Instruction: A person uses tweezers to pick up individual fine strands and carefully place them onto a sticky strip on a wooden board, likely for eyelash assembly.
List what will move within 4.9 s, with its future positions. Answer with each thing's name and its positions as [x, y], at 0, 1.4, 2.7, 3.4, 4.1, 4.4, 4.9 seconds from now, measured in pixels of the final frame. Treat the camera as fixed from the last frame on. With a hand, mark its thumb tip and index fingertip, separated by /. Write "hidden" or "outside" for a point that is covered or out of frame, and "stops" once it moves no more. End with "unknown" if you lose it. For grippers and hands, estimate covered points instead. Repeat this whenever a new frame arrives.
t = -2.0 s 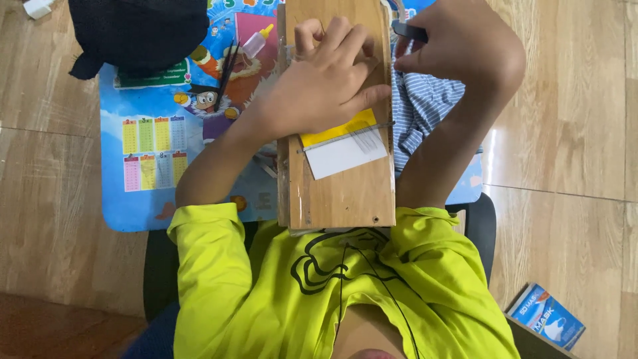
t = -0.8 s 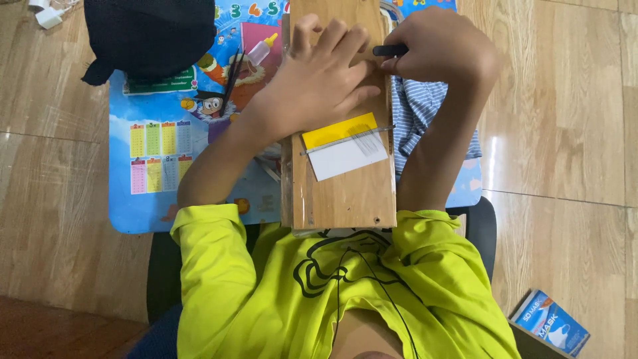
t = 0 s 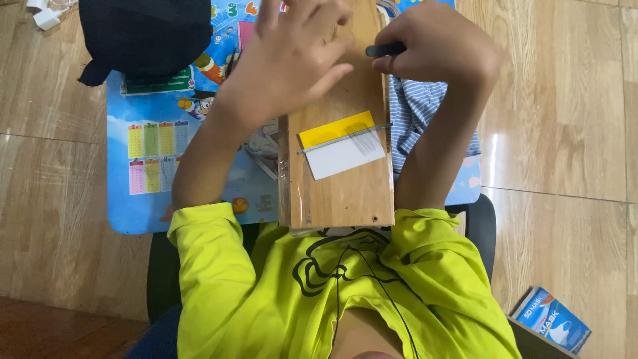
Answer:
black tweezers: [387, 49] [352, 53] [359, 43] [363, 40] [364, 37] [367, 38] [354, 36]
left hand: [349, 62]/[340, 31] [319, 53]/[319, 44] [324, 51]/[316, 45] [305, 42]/[292, 44] [288, 36]/[272, 35] [296, 35]/[300, 32] [291, 48]/[288, 32]
right hand: [380, 63]/[390, 65] [349, 60]/[359, 64] [343, 54]/[340, 54] [352, 50]/[345, 51] [351, 48]/[345, 47] [348, 49]/[341, 47] [334, 47]/[332, 44]

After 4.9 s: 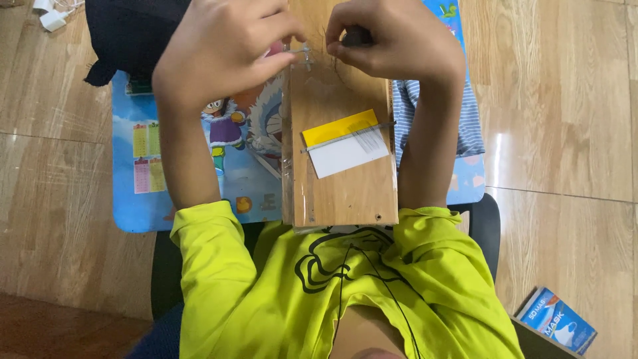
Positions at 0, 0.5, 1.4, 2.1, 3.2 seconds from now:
black tweezers: [358, 38] [324, 47] [321, 50] [321, 52] [371, 44]
left hand: [296, 50]/[293, 35] [286, 42]/[283, 37] [286, 37]/[286, 36] [287, 39]/[275, 46] [320, 55]/[313, 42]
right hand: [338, 49]/[336, 46] [331, 53]/[341, 50] [328, 58]/[345, 52] [333, 53]/[349, 55] [344, 53]/[343, 57]

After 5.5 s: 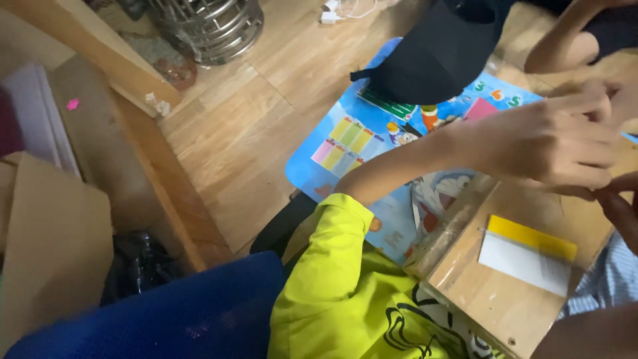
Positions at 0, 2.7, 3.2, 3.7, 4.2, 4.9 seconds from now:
black tweezers: hidden [602, 174] [587, 186] [578, 171] [545, 152] [594, 259]
left hand: [611, 193]/[584, 176] [551, 140]/[552, 135] [552, 151]/[564, 143] [564, 148]/[567, 136] [544, 120]/[539, 121] [508, 209]/[518, 202]
right hand: [602, 187]/[601, 189] [593, 173]/[605, 180] [606, 198]/[604, 193] [599, 183]/[604, 186] [578, 164]/[581, 168] [588, 257]/[583, 248]

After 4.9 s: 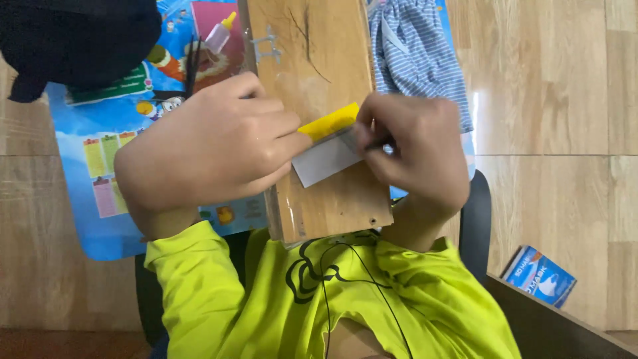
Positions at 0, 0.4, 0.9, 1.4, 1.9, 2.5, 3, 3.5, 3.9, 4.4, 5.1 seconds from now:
black tweezers: [381, 143] [381, 153] [378, 156] [373, 161] [370, 160] [366, 160] [363, 161] [372, 166] [418, 102] [354, 11] [340, 6]
left hand: [292, 157]/[294, 143] [297, 169]/[292, 157] [293, 168]/[298, 152] [295, 164]/[294, 154] [298, 166]/[288, 156] [299, 167]/[289, 155] [297, 164]/[294, 153] [318, 154]/[300, 166] [325, 150]/[334, 137] [291, 158]/[326, 108] [288, 102]/[281, 55]
right hand: [377, 143]/[367, 141] [363, 147]/[364, 153] [358, 145]/[357, 153] [354, 147]/[355, 154] [354, 145]/[356, 153] [355, 150]/[355, 154] [354, 151]/[354, 155] [347, 156]/[349, 156] [372, 89]/[393, 92] [345, 13]/[341, 9] [358, 10]/[331, 4]

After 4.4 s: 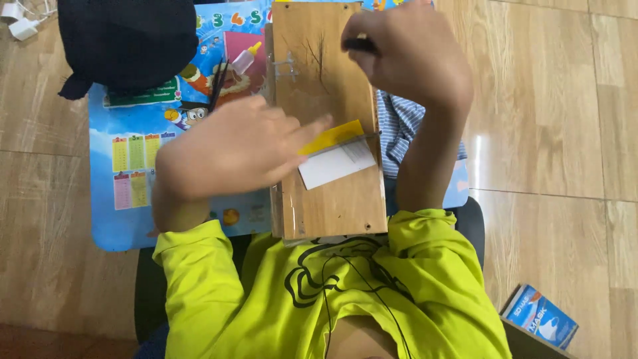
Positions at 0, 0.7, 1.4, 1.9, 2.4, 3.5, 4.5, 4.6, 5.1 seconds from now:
black tweezers: [361, 45] [350, 43] [353, 47] [353, 52] [366, 52] [383, 48] [389, 48] [388, 53] [377, 75]
left hand: [299, 158]/[332, 119] [300, 113]/[298, 76] [309, 117]/[291, 97] [311, 118]/[298, 94] [338, 104]/[331, 67] [364, 108]/[341, 75] [363, 110]/[354, 66] [357, 98]/[339, 70] [357, 77]/[339, 75]
right hand: [353, 46]/[350, 43] [365, 46]/[343, 41] [373, 49]/[343, 44] [378, 59]/[361, 65] [384, 54]/[390, 67] [374, 60]/[392, 54] [377, 66]/[386, 66] [379, 68]/[395, 69] [380, 80]/[378, 83]

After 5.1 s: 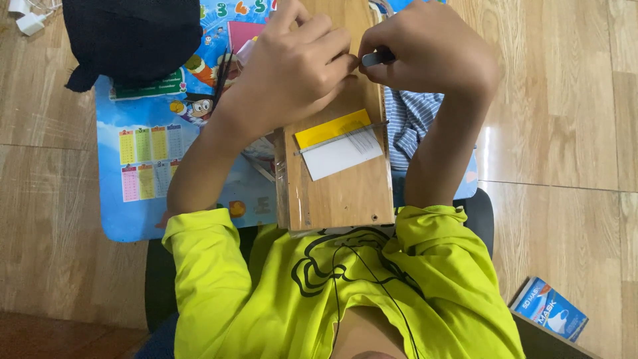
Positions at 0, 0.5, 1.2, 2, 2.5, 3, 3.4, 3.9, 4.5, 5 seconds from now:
black tweezers: [379, 58] [383, 61] [380, 62] [322, 52] [307, 45] [306, 50] [305, 51] [365, 103] [384, 159] [370, 159]
left hand: [357, 58]/[339, 57] [358, 60]/[336, 61] [352, 60]/[333, 66] [275, 41]/[251, 52] [266, 43]/[247, 54] [276, 49]/[251, 56] [282, 64]/[260, 66] [306, 94]/[302, 112] [305, 117]/[294, 135] [302, 134]/[301, 137]
right hand: [382, 63]/[380, 67] [372, 68]/[369, 66] [373, 71]/[369, 67] [331, 55]/[328, 49] [311, 48]/[329, 47] [306, 52]/[324, 50] [307, 56]/[326, 54] [362, 106]/[362, 99] [371, 138]/[373, 143] [356, 135]/[361, 143]

